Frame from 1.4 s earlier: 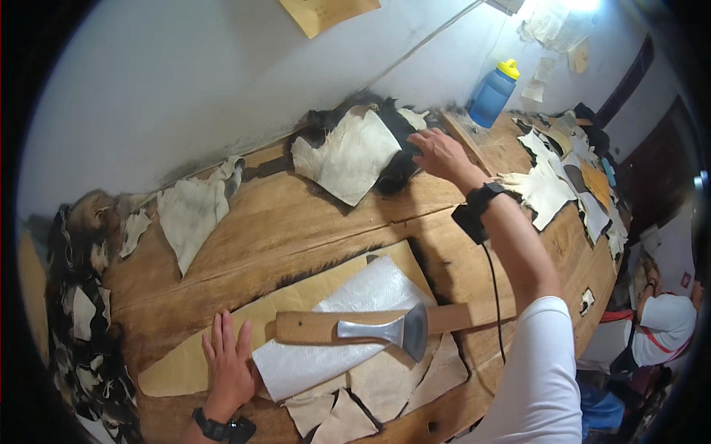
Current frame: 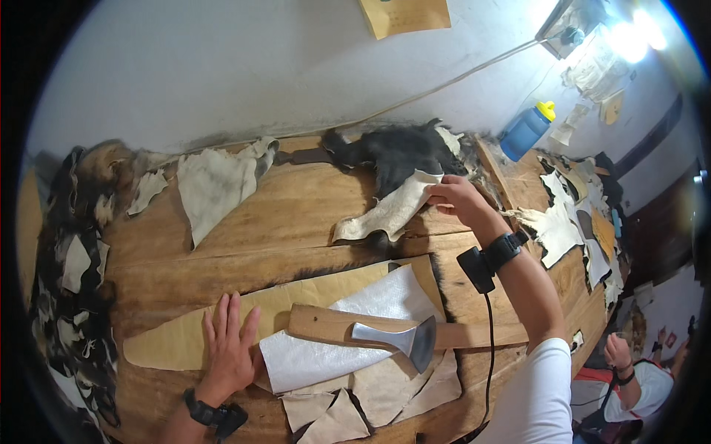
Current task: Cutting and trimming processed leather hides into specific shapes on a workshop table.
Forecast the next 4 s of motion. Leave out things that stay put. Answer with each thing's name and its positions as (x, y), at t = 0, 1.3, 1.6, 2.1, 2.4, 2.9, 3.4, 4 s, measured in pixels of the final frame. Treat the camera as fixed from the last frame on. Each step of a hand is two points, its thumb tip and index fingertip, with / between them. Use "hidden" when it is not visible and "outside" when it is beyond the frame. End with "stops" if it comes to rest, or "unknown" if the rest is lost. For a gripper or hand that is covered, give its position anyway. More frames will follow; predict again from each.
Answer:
cream hide piece with dark fur backing: (391, 209) (278, 235) (173, 309) (167, 394) (157, 401) stops
metal-handled half-moon leather knife: (402, 339) (392, 328) (393, 316) (399, 317) (433, 310) (504, 295) (438, 322) (511, 263)
long flat wooden slat: (389, 331) (389, 331) (389, 331) (374, 338) (399, 330) (462, 272) (400, 326) (478, 232)
yellow paper pattern with white backing: (306, 316) (306, 316) (306, 316) (306, 316) (313, 313) (344, 359) (328, 358) (375, 328)
right hand: (430, 185)/(428, 185) (411, 347)/(406, 322) (408, 341)/(401, 320) (409, 334)/(405, 320) (426, 331)/(426, 302) (496, 314)/(499, 284) (436, 336)/(428, 313) (499, 280)/(503, 253)

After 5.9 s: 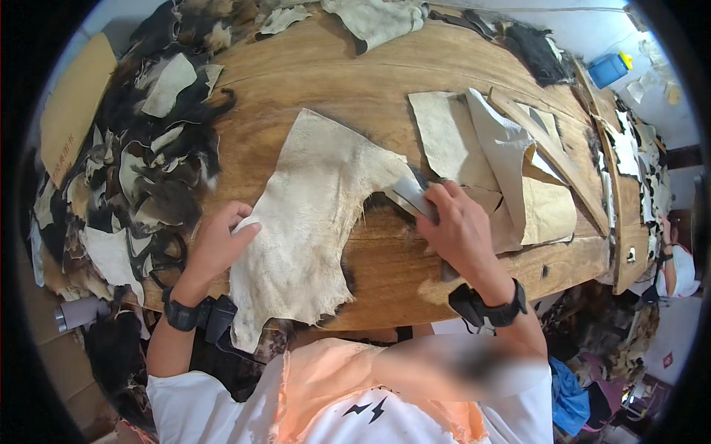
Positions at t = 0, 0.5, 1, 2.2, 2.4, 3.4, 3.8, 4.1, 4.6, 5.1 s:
cream hide piece with dark fur backing: (306, 216) (368, 149) (373, 151) (371, 157) (371, 155) (372, 141) (371, 122) stops
metal-handled half-moon leather knife: (420, 203) (416, 280) (449, 248) (409, 233) (408, 230) (396, 211) (387, 179) (378, 147) (360, 131) (351, 97)
dark furry hide offcut strip: hidden hidden hidden hidden hidden hidden (325, 231) (308, 211) (266, 163) (249, 126)
left hand: (256, 228)/(250, 214) (329, 77)/(348, 52) (369, 267)/(383, 226) (350, 275)/(357, 264) (352, 267)/(358, 261) (356, 241)/(361, 241) (328, 211)/(336, 202) (302, 189)/(311, 182) (246, 128)/(257, 121) (234, 83)/(251, 77)
right hand: (425, 215)/(433, 200) (421, 295)/(423, 279) (445, 258)/(449, 237) (378, 233)/(368, 224) (378, 233)/(368, 224) (367, 216)/(363, 208) (361, 190)/(357, 182) (352, 166)/(351, 164) (339, 142)/(335, 137) (330, 119)/(328, 117)

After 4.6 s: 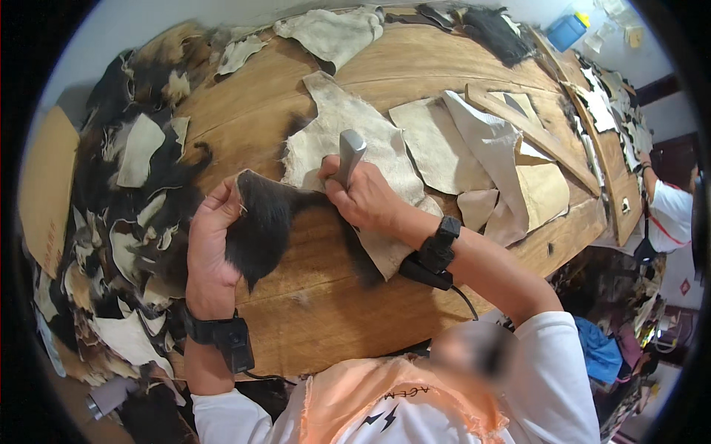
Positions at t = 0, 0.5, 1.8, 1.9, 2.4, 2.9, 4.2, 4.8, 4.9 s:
cream hide piece with dark fur backing: (353, 139) (353, 139) (353, 139) (353, 139) (353, 139) (353, 139) (353, 139) (352, 158) (354, 161)
metal-handled half-moon leather knife: (348, 161) (329, 128) (339, 77) (389, 104) (242, 256) (259, 272) (536, 133) (528, 157) (538, 167)
dark furry hide offcut strip: (264, 220) (240, 190) (218, 251) (238, 267) (263, 297) (252, 290) (279, 297) hidden hidden
left hand: (234, 189)/(244, 178) (211, 147)/(227, 135) (210, 295)/(211, 286) (249, 325)/(250, 321) (265, 328)/(239, 315) (269, 340)/(262, 345) (306, 365)/(300, 358) (310, 166)/(331, 147) (307, 166)/(323, 152)
right hand: (330, 178)/(325, 173) (314, 155)/(311, 152) (331, 111)/(317, 102) (345, 96)/(320, 91) (246, 297)/(244, 293) (257, 303)/(252, 299) (524, 146)/(527, 133) (536, 160)/(534, 146) (549, 164)/(546, 156)

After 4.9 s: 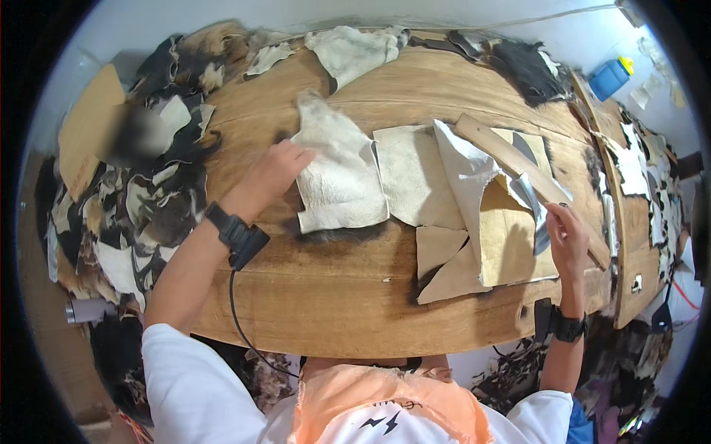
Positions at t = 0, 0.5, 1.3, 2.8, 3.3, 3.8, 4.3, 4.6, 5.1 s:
cream hide piece with dark fur backing: (338, 172) (341, 262) (347, 241) (351, 243) (343, 234) (343, 229) (352, 242) (349, 243) (342, 222)
left hand: (294, 167)/(311, 158) (319, 243)/(337, 234) (334, 223)/(330, 197) (363, 206)/(376, 162) (367, 140)/(375, 126) (373, 145)/(390, 137) (374, 183)/(401, 162) (380, 180)/(400, 156) (368, 132)/(367, 132)
right hand: (550, 216)/(549, 206) (430, 256)/(429, 241) (390, 274)/(392, 268) (410, 199)/(401, 174) (371, 198)/(378, 164) (384, 196)/(390, 167) (408, 224)/(408, 210) (396, 230)/(398, 203) (349, 224)/(372, 181)

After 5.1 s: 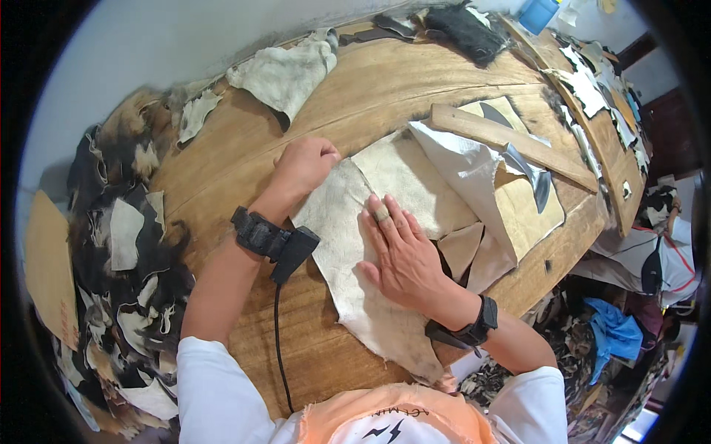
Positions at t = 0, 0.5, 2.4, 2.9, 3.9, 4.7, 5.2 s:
cream hide piece with dark fur backing: (358, 266) (363, 271) (373, 273) (373, 273) (360, 271) (366, 268) (368, 261)
sewing needle with white thread: hidden hidden (607, 212) (469, 281) (408, 209) (404, 206) (399, 212)
left hand: (336, 158)/(334, 157) (351, 183)/(357, 163) unknown
right hand: (363, 263)/(368, 212) (361, 269)/(370, 217) (607, 225)/(608, 220) (472, 296)/(471, 287) (394, 231)/(405, 223) (393, 223)/(402, 221) (412, 216)/(412, 206)

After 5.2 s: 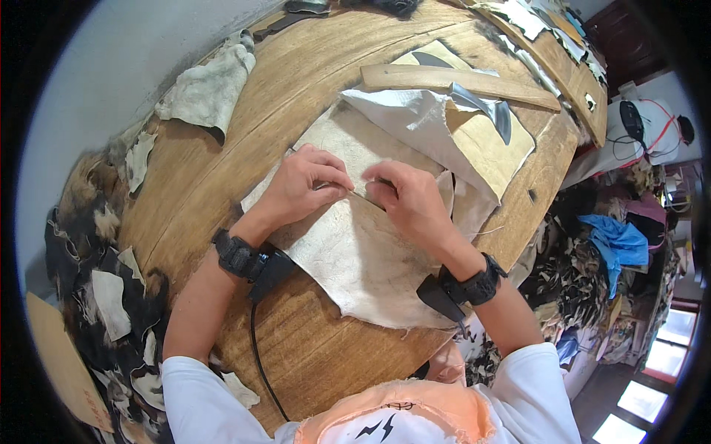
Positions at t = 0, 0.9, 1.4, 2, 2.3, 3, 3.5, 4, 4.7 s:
cream hide piece with dark fur backing: (344, 246) (351, 250) (339, 271) (329, 251) (336, 242) hidden hidden hidden hidden
large cream hide: hidden hidden (498, 221) (498, 221) (498, 221) (498, 221) (498, 221) (496, 218) (526, 220)
left hand: (340, 195)/(348, 186) (342, 193)/(344, 186) (308, 186)/(320, 181) (294, 168)/(299, 168) (299, 149)/(303, 132) (534, 207)/(528, 206) (508, 225)/(503, 224) (475, 233)/(459, 231) (523, 209)/(522, 202)
right hand: (375, 187)/(371, 177) (378, 186)/(373, 185) (329, 198)/(344, 179) (369, 218)/(377, 200) (523, 271)/(534, 256) (543, 301)/(544, 300) (533, 269)/(532, 269) (523, 244)/(529, 246) (525, 271)/(526, 270)

